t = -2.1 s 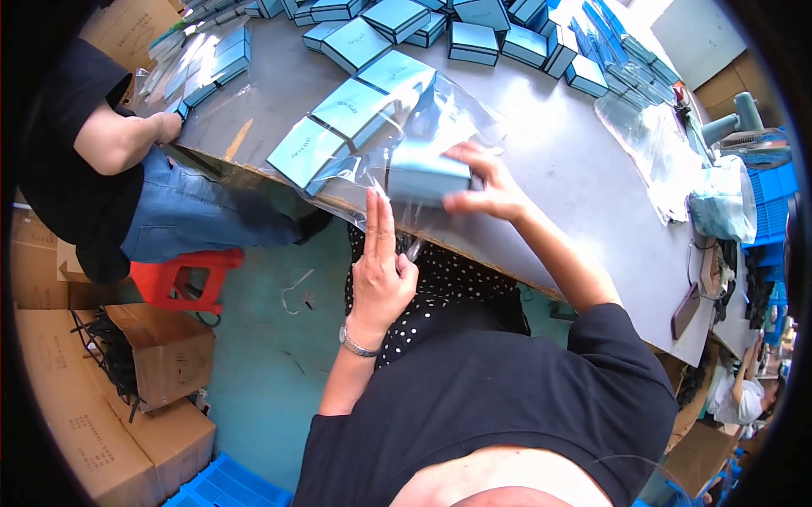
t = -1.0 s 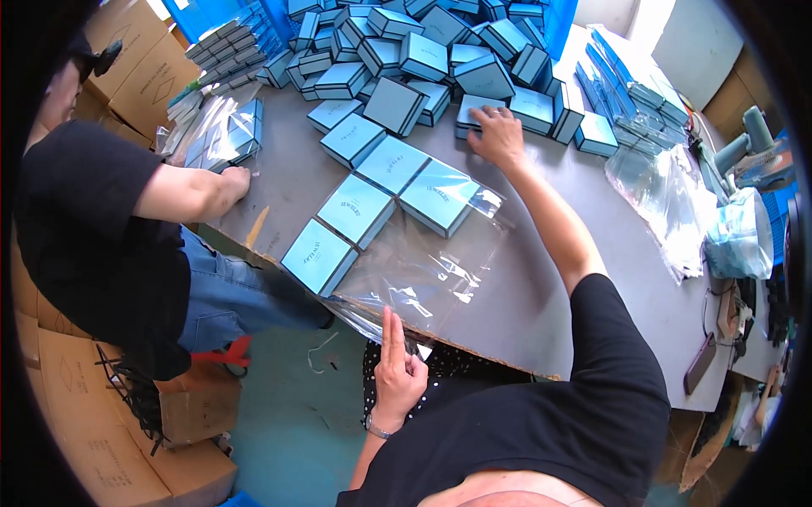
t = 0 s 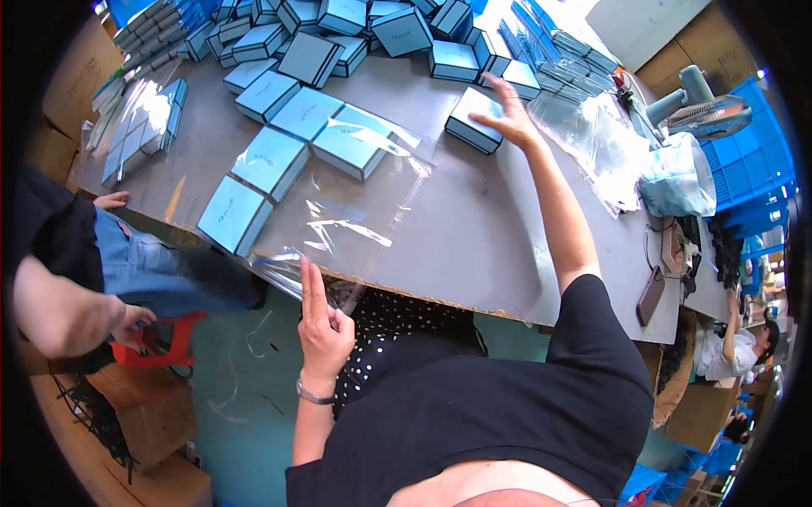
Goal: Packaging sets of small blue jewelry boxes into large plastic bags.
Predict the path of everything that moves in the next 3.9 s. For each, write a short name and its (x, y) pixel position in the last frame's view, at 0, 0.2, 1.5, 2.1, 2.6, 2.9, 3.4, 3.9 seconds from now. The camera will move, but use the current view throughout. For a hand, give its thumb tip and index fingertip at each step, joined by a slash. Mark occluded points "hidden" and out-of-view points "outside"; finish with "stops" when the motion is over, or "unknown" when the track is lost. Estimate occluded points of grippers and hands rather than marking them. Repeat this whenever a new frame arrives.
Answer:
clear plastic bag: (330, 196) (324, 204) (330, 187) (313, 194) (312, 198) (320, 183) (325, 188) (333, 191)
small blue jewelry box: (476, 120) (478, 131) (320, 177) stops
small blue jewelry box: (454, 61) (454, 61) (450, 74) (345, 253) (329, 251) (282, 231) (265, 229) (261, 229)
left hand: (333, 313)/(312, 260) (334, 313)/(310, 256) (348, 310)/(322, 257) (341, 306)/(306, 254) (338, 297)/(316, 247) (329, 304)/(326, 261) (332, 201)/(315, 159) (330, 210)/(323, 168)
right hand: (473, 119)/(484, 81) (477, 146)/(476, 97) (435, 95)/(448, 73) (386, 283)/(347, 263) (379, 284)/(359, 265) (354, 257)/(341, 247) (368, 247)/(371, 237) (431, 272)/(430, 264)

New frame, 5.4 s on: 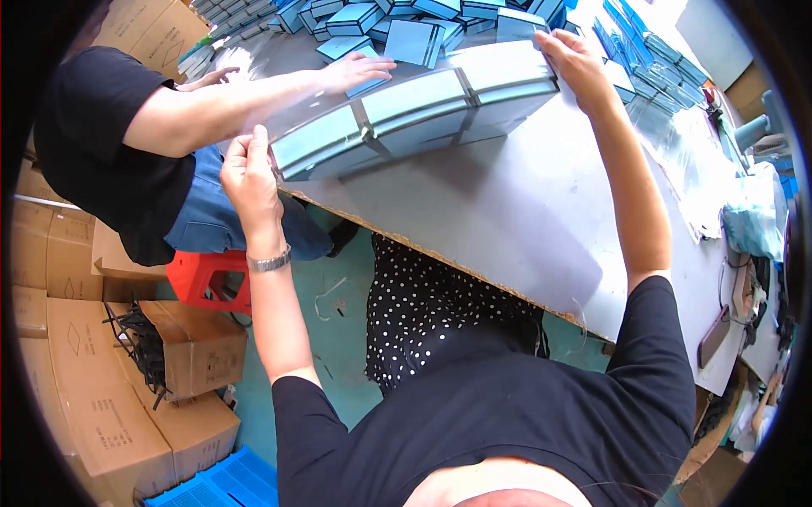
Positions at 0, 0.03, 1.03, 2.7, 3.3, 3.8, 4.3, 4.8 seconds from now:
clear plastic bag: (412, 114) (415, 118) (637, 54) hidden hidden hidden hidden hidden
small blue jewelry box: (340, 165) (342, 169) outside hidden hidden hidden hidden hidden
small blue jewelry box: (425, 139) (427, 145) (666, 39) hidden hidden hidden hidden hidden
small blue jewelry box: (497, 122) (499, 127) (714, 99) hidden hidden hidden hidden hidden
small blue jewelry box: (507, 76) (511, 81) (685, 157) hidden hidden hidden hidden hidden
small blue jewelry box: (416, 105) (419, 111) (646, 99) hidden hidden hidden hidden hidden
small blue jewelry box: (318, 143) (322, 149) (570, 30) hidden hidden hidden hidden hidden
clear plastic bag: hidden hidden hidden (460, 164) (439, 160) (444, 158) (448, 153) (456, 136)
small blue jewelry box: hidden hidden hidden (596, 66) (577, 101) (570, 99) (493, 186) (424, 174)
left hand: (254, 133)/(261, 149) (260, 138)/(265, 157) (456, 146)/(468, 117) (375, 211)/(339, 184) (446, 218)/(437, 201) (402, 170)/(410, 164) (412, 197)/(446, 153) (396, 227)/(400, 207)
right hand: (549, 31)/(551, 45) (550, 38)/(548, 51) (713, 166)/(708, 145) (585, 53)/(598, 35) (509, 244)/(486, 218) (564, 127)/(555, 87) (514, 234)/(480, 162) (437, 209)/(415, 154)

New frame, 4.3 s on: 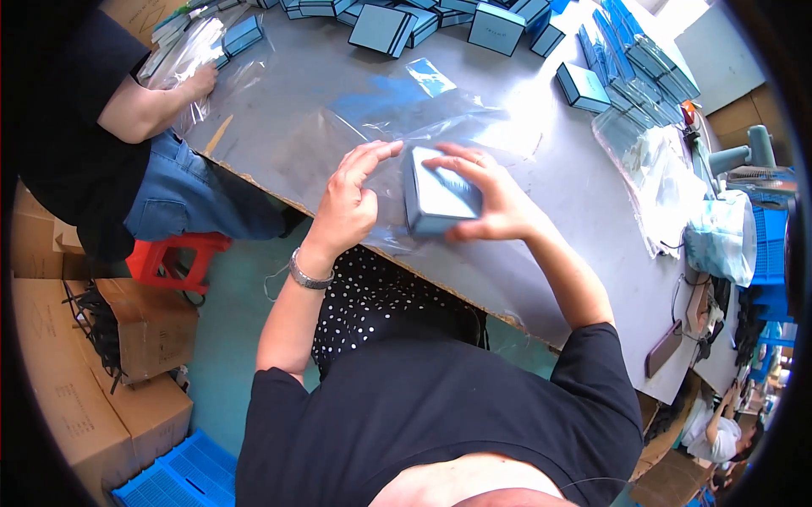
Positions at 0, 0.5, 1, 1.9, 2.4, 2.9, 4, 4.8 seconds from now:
clear plastic bag: (400, 152) (410, 134) (407, 147) (413, 158) (425, 134) (423, 146) (406, 159) (416, 152)
small blue jewelry box: (441, 190) (373, 171) (442, 88) (443, 79) stops
small blue jewelry box: (582, 86) (582, 86) (582, 86) (542, 129) (390, 104) stops
small blue jewelry box: (496, 28) (496, 28) (496, 28) (496, 28) (496, 28) (507, 30) (423, 200) (336, 132)
left hand: (358, 194)/(397, 151) (341, 223)/(345, 202) (389, 258)/(408, 250) (353, 232)/(343, 179) (416, 260)/(428, 211) (394, 249)/(387, 205) (394, 258)/(388, 202) (391, 260)/(392, 213)
right hand: (459, 239)/(431, 163) (384, 205)/(367, 148) (425, 119)/(422, 105) (553, 159)/(546, 112) (384, 147)/(401, 98) (493, 27)/(516, 6) (440, 235)/(426, 172) (380, 192)/(367, 175)

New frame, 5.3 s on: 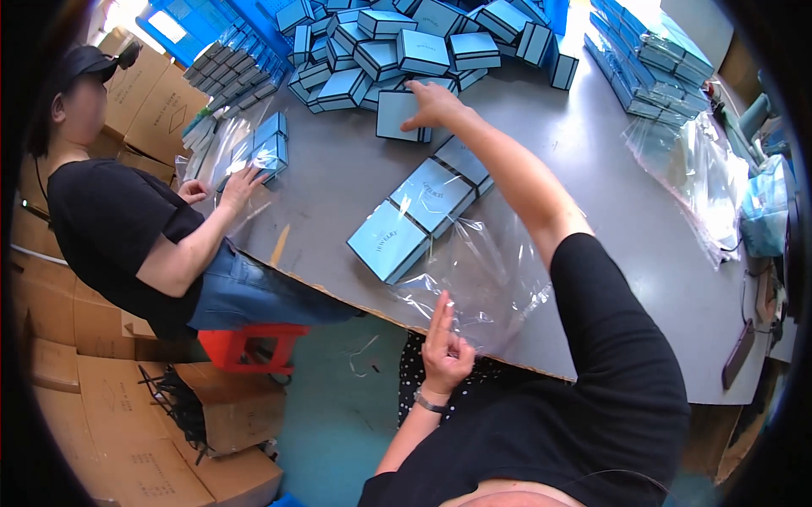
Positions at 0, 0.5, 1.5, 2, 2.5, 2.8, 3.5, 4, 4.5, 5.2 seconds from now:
clear plastic bag: (457, 247) (469, 247) (472, 253) (481, 228) (472, 232) (474, 252) (459, 234) (450, 235) (476, 233) (474, 266)
small blue jewelry box: (402, 115) (574, 169) (516, 194) stops
small blue jewelry box: (562, 67) (562, 67) (562, 67) (559, 67) (617, 214) (622, 267) (489, 233) stops
small blue jewelry box: hidden (418, 102) (418, 102) (418, 102) (418, 102) (418, 102) (418, 102) (416, 103) (594, 140) (510, 308)
left hand: (460, 340)/(449, 299) (446, 347)/(435, 305) (466, 347)/(458, 299) (458, 342)/(454, 305) (446, 338)/(435, 296) (463, 340)/(445, 290) (486, 339)/(477, 296) (488, 344)/(489, 303) (481, 339)/(479, 296) (479, 349)/(470, 305)
right hand: (406, 121)/(409, 79) (582, 194)/(575, 159) (528, 248)/(514, 215) (550, 67)/(577, 48) (630, 222)/(649, 208) (621, 301)/(626, 230) (528, 345)/(507, 291) (431, 126)/(417, 85) (597, 135)/(606, 113) (512, 338)/(505, 273)

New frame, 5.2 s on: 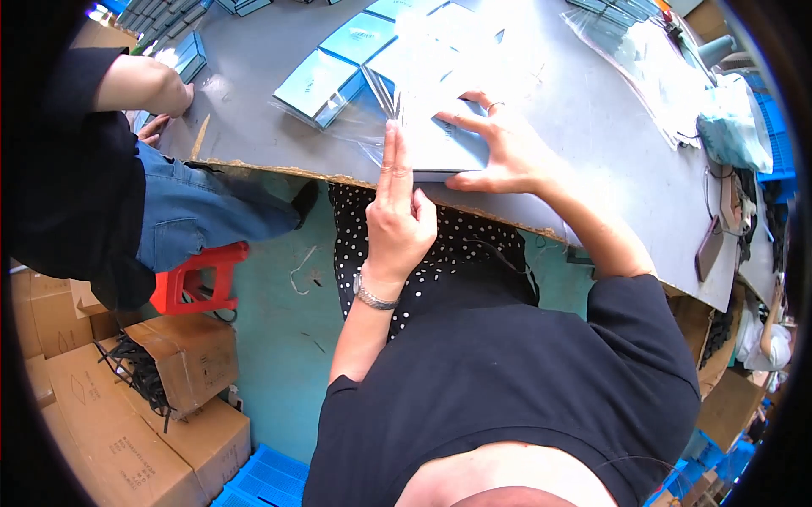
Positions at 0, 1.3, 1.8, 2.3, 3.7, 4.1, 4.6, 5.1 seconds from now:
clear plastic bag: (400, 82) (395, 98) (384, 85) (361, 76) (356, 108) (368, 85) (358, 103) hidden
small blue jewelry box: (401, 9) (401, 9) (401, 9) (414, 24) (415, 43) (410, 27) (405, 45) hidden
small blue jewelry box: (359, 39) (359, 39) (359, 39) (345, 41) (343, 58) (345, 50) (337, 75) hidden
small blue jewelry box: (317, 86) (317, 86) (317, 86) (279, 67) (281, 79) (284, 80) (275, 113) hidden
small blue jewelry box: (463, 28) (463, 28) (463, 28) (441, 59) (429, 101) (452, 63) (429, 100) outside
small blue jewelry box: (419, 70) (419, 70) (419, 70) (359, 83) (350, 114) (364, 93) (357, 133) hidden
small blue jewelry box: (447, 142) (338, 120) (302, 109) (280, 120) (281, 137) (287, 134) (290, 169) hidden
left hand: (416, 194)/(398, 128) (419, 103)/(416, 61) (348, 182)/(352, 132) (238, 159)/(239, 168) (244, 192)/(250, 194) (224, 153)/(241, 173) (254, 190)/(279, 191) (406, 111)/(406, 94)
right hand: (454, 182)/(439, 111) (443, 174)/(442, 163) (584, 286)/(564, 279) (543, 22)/(544, 22) (483, 156)/(476, 152) (493, 42)/(499, 60) (466, 90)/(467, 63) unknown

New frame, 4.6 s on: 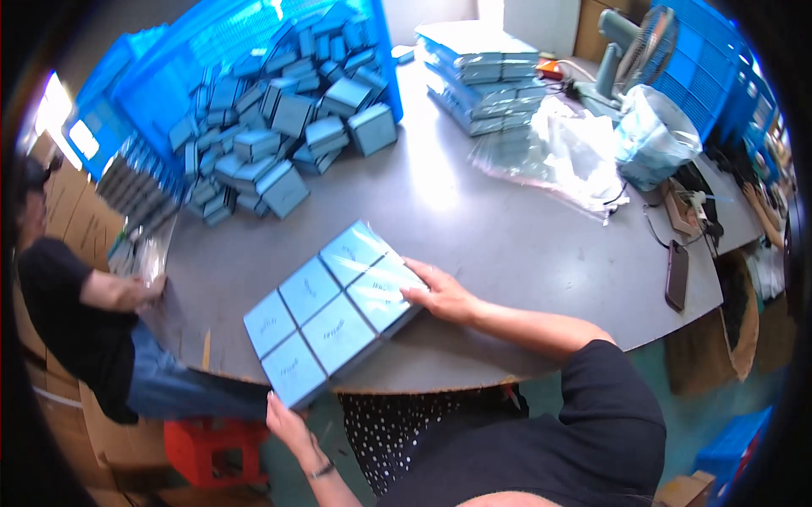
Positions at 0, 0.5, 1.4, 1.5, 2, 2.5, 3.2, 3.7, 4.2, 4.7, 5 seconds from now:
clear plastic bag: (332, 311) (473, 16) (479, 17) (479, 17) hidden hidden hidden hidden hidden hidden hidden
small blue jewelry box: (354, 252) (552, 23) hidden hidden hidden hidden hidden hidden hidden hidden hidden
small blue jewelry box: (310, 289) outside hidden hidden hidden hidden hidden hidden hidden hidden hidden
small blue jewelry box: (269, 323) outside hidden hidden hidden hidden hidden hidden hidden hidden hidden
small blue jewelry box: (387, 293) (540, 56) hidden hidden hidden hidden hidden hidden hidden hidden hidden
small blue jewelry box: (339, 333) (472, 23) hidden hidden hidden hidden hidden hidden hidden hidden hidden
small blue jewelry box: (293, 369) (397, 5) hidden hidden hidden hidden hidden hidden hidden hidden hidden
clear plastic bag: hidden hidden (561, 147) (554, 150) (373, 285) (354, 290) (338, 298) (313, 301) (323, 319) (344, 266) (339, 273)
small blue jewelry box: (372, 129) (372, 129) (372, 129) (372, 129) (372, 129) (419, 174) (423, 182) (423, 182) (373, 294) (339, 287) (336, 294)
left hand: (269, 388)/(289, 386) (370, 314)/(366, 297) (379, 328)/(382, 320) (376, 326)/(376, 318) (324, 345)/(294, 327) (318, 345)/(299, 332) (338, 343)/(322, 325) (316, 326)/(313, 323) (324, 321)/(330, 289) (331, 347)/(334, 328) (314, 339)/(302, 318)
right hand: (410, 283)/(407, 252) (556, 59)/(574, 54) (549, 129)/(546, 136) (554, 106)/(545, 107) (363, 209)/(345, 192) (424, 158)/(443, 157) (418, 337)/(392, 325) (413, 230)/(409, 196) (408, 325)/(365, 281) (362, 323)/(334, 277) (358, 327)/(330, 285)

